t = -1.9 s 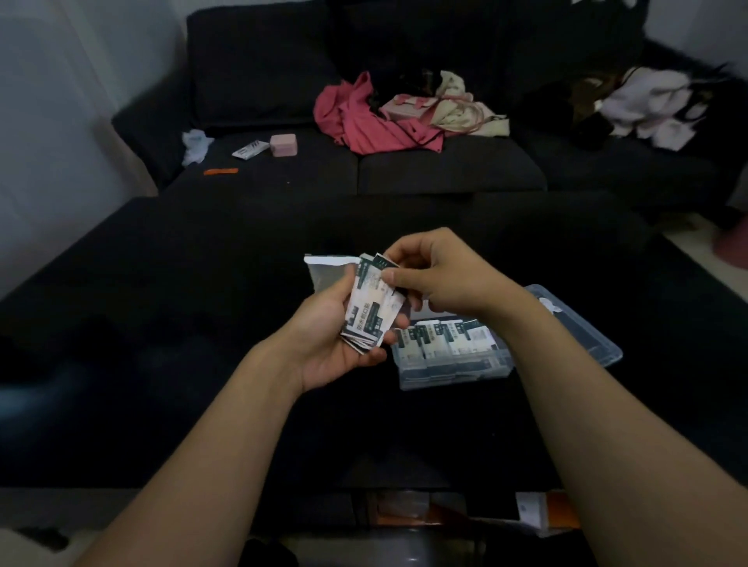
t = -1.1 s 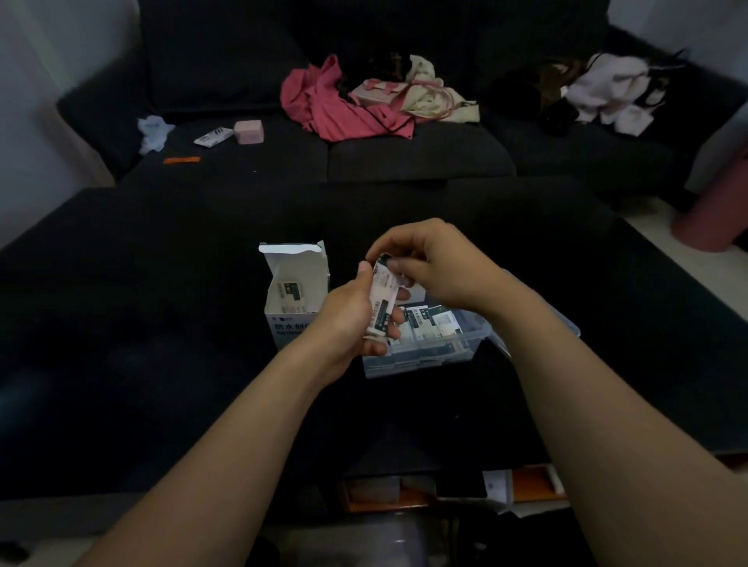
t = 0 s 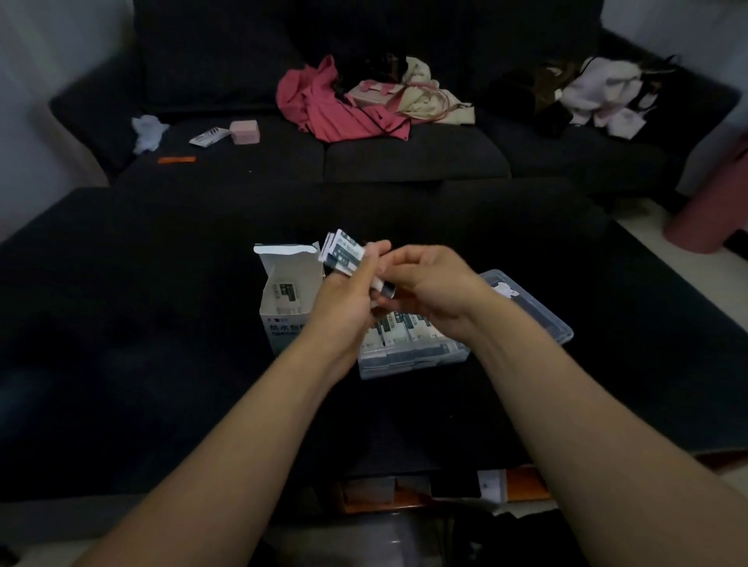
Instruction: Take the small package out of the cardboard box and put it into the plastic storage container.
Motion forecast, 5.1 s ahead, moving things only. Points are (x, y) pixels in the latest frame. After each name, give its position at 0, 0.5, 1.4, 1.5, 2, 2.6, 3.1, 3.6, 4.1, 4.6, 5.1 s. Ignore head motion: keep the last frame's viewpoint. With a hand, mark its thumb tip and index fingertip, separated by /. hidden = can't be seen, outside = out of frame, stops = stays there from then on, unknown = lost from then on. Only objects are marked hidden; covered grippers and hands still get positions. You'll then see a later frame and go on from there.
white and green cardboard box: (289, 299) (289, 299) (289, 299) (289, 299) (289, 299) (289, 299) (289, 299) (289, 299) (289, 299) (298, 299) (294, 257)
stack of bandage packets: (354, 262) (387, 300) (440, 317) (440, 318) (439, 319) (433, 325) (431, 323) (435, 322) (418, 325) hidden hidden
left hand: (376, 246)/(399, 255) (411, 283)/(418, 301) (430, 374)/(426, 320) (430, 372)/(427, 323) (431, 367)/(417, 341) (431, 368)/(412, 345) (430, 368)/(411, 346) (430, 370)/(416, 345) (425, 328)/(412, 306) (276, 298)/(288, 309) (263, 266)/(277, 287)
right hand: (373, 270)/(371, 277) (385, 270)/(363, 268) (447, 303)/(428, 313) (447, 306)/(424, 314) (452, 305)/(421, 301) (430, 311)/(426, 307) (436, 315)/(422, 310) (436, 316)/(417, 311) (394, 255)/(386, 245) (296, 304)/(287, 267) (284, 290)/(288, 272)

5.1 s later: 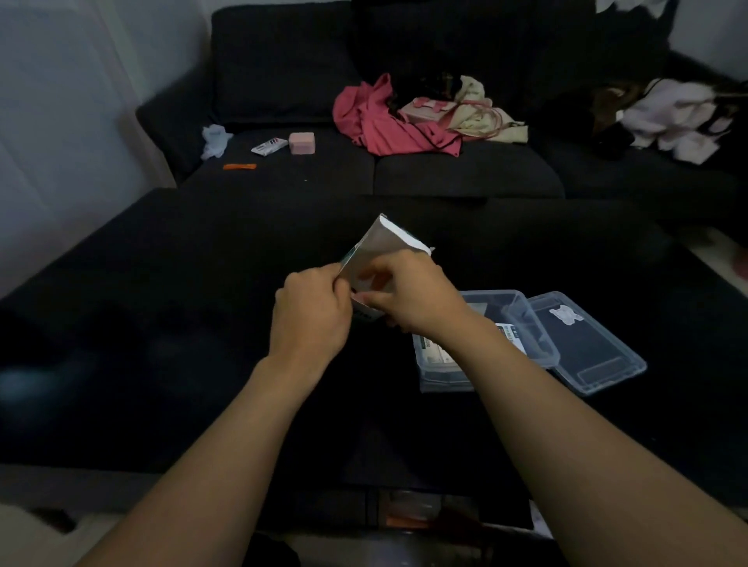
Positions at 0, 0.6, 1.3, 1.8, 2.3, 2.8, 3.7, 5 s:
white and green cardboard box: (369, 264) (374, 265) (372, 272) (364, 283) (338, 301) (343, 289) (343, 289) (356, 292)
white and green bandage packet: hidden hidden hidden hidden (379, 265) (392, 292) (430, 342) hidden
left hand: (339, 271)/(352, 292) (345, 284)/(366, 271) (345, 293)/(362, 285) (342, 294)/(353, 300) (310, 291)/(314, 311) (382, 271)/(413, 291) (438, 368)/(433, 327) (331, 298)/(342, 315)
right hand: (356, 295)/(359, 278) (387, 273)/(384, 268) (373, 293)/(375, 282) (372, 292)/(374, 295) (405, 242)/(403, 252) (411, 266)/(397, 269) (430, 331)/(422, 327) (360, 314)/(361, 302)

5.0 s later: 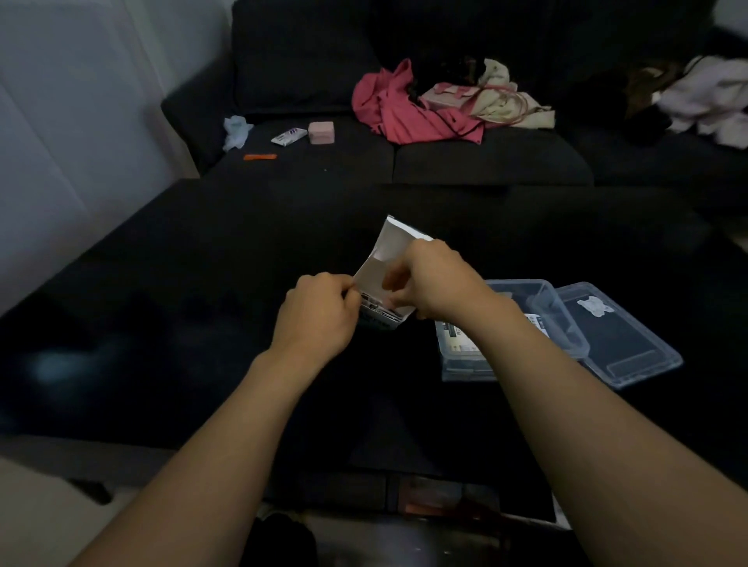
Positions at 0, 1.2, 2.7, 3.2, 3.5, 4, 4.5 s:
white and green cardboard box: (381, 278) (381, 296) (363, 283) stops
small bunch of bandage packets: hidden (391, 271) (432, 296) (427, 274) (395, 272) (436, 277) (467, 291)
left hand: (354, 285)/(365, 302) (344, 285)/(350, 310) (429, 271)/(455, 290) (424, 241)/(427, 262) (413, 246)/(449, 251) (461, 280)/(469, 291) (458, 247)/(490, 299)
right hand: (383, 301)/(384, 290) (419, 247)/(409, 254) (447, 278)/(429, 255) (449, 268)/(439, 261) (432, 290)/(432, 287) (443, 262)/(420, 260) (482, 261)/(463, 255)

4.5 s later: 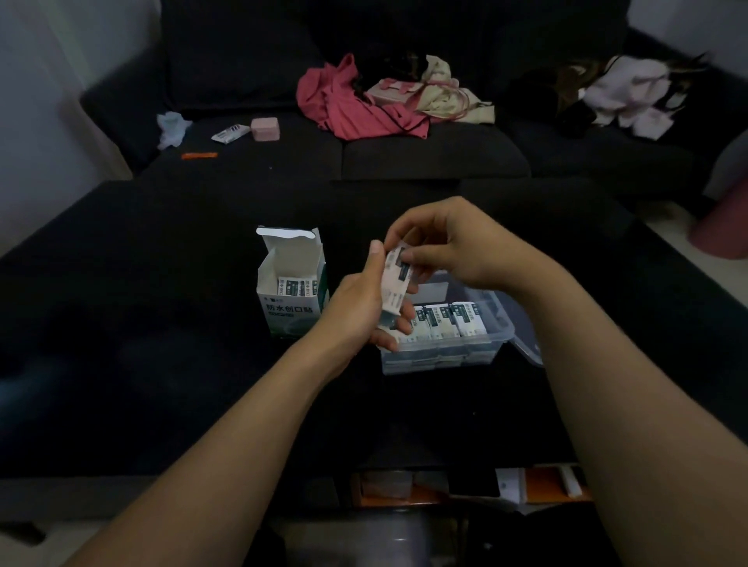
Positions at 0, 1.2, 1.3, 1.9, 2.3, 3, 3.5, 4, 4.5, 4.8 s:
white and green cardboard box: (292, 283) (292, 283) (292, 283) (292, 283) (292, 254) (299, 261) (289, 278) stops
small bunch of bandage packets: (395, 284) (441, 321) (442, 321) hidden hidden hidden hidden hidden hidden hidden
small bunch of bandage packets: hidden hidden hidden hidden hidden (301, 278) (338, 270) (364, 285) (388, 284) (390, 275)
left hand: (382, 241)/(419, 290) (418, 368)/(420, 326) (417, 367)/(419, 327) (260, 242)/(229, 237) (265, 269)/(287, 272) (275, 271)/(291, 287) (261, 221)/(278, 237) (356, 265)/(388, 285) (382, 273)/(400, 272) (379, 265)/(401, 260)
right hand: (407, 254)/(388, 249) (441, 315)/(428, 300) (443, 320)/(427, 300) (315, 265)/(300, 261) (314, 283)/(297, 252) (315, 273)/(313, 273) (371, 261)/(364, 261) (381, 265)/(361, 249) (398, 263)/(376, 237) (405, 246)/(387, 236)

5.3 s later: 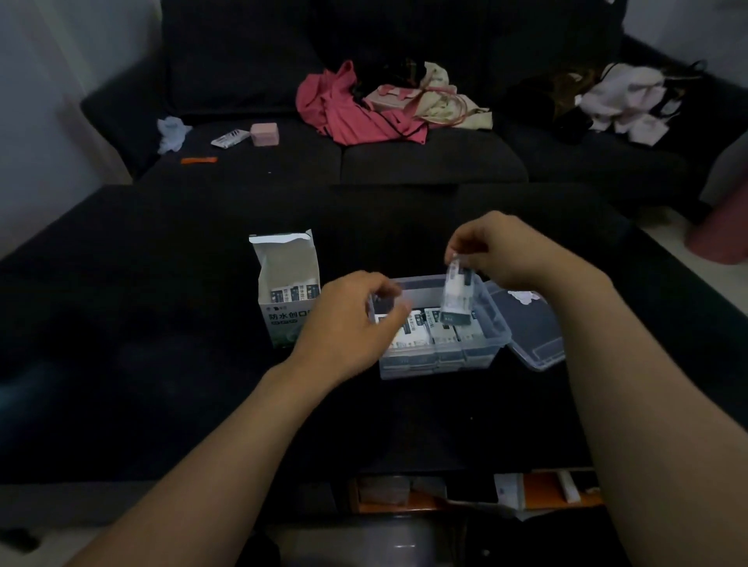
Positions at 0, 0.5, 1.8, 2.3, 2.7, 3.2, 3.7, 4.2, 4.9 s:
white and green cardboard box: (288, 289) (288, 289) (289, 269) (262, 249) (270, 248) (270, 264) (269, 273) (276, 283) (276, 283)
small bunch of bandage packets: (458, 291) (471, 320) (464, 325) stops
white and green bandage packet: hidden hidden hidden hidden hidden hidden hidden (337, 263) (381, 279)
left hand: (409, 300)/(403, 293) (414, 348)/(400, 330) (262, 289)/(284, 294) (251, 274)/(273, 255) (259, 276)/(283, 263) (266, 279)/(286, 273) (273, 285)/(289, 284) (255, 272)/(259, 281) (355, 260)/(375, 282)
right hand: (457, 260)/(447, 265) (467, 299)/(457, 303) (299, 289)/(287, 258) (284, 281)/(285, 242) (305, 282)/(304, 266) (303, 290)/(302, 263) (307, 293)/(302, 277) (369, 256)/(366, 255) (405, 258)/(390, 253)

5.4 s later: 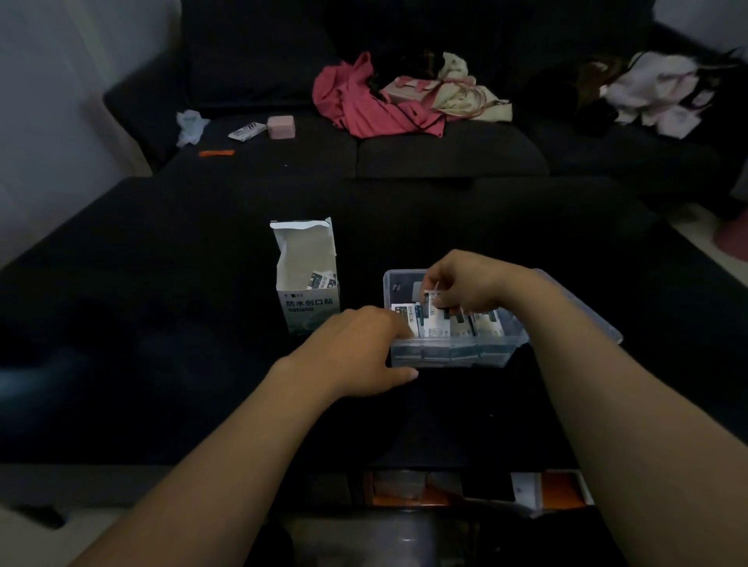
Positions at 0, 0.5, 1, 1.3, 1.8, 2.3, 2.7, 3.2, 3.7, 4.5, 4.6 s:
white and green cardboard box: (307, 278) (307, 278) (307, 278) (307, 278) (310, 259) (313, 243) (325, 247) (312, 229) (289, 232) (295, 265) (305, 257)
white and green bandage packet: hidden hidden hidden hidden hidden hidden hidden (321, 241) (349, 223) (309, 290) (319, 289)
left hand: (418, 371)/(407, 350) (423, 364)/(406, 350) (424, 362)/(406, 344) (339, 228)/(322, 227) (286, 279)/(303, 289) (292, 265)/(313, 247) (298, 270)/(321, 244) (281, 254)/(294, 219) (249, 257)/(262, 240) (267, 255)/(278, 271) (281, 250)/(291, 242)
right hand: (435, 299)/(425, 303) (430, 301)/(420, 295) (431, 305)/(423, 295) (395, 250)/(386, 236) (321, 285)/(309, 267) (333, 275)/(328, 260) (350, 275)/(347, 271) (336, 239)/(327, 231) (373, 219)/(361, 216) (334, 275)/(314, 267) (332, 274)/(317, 272)

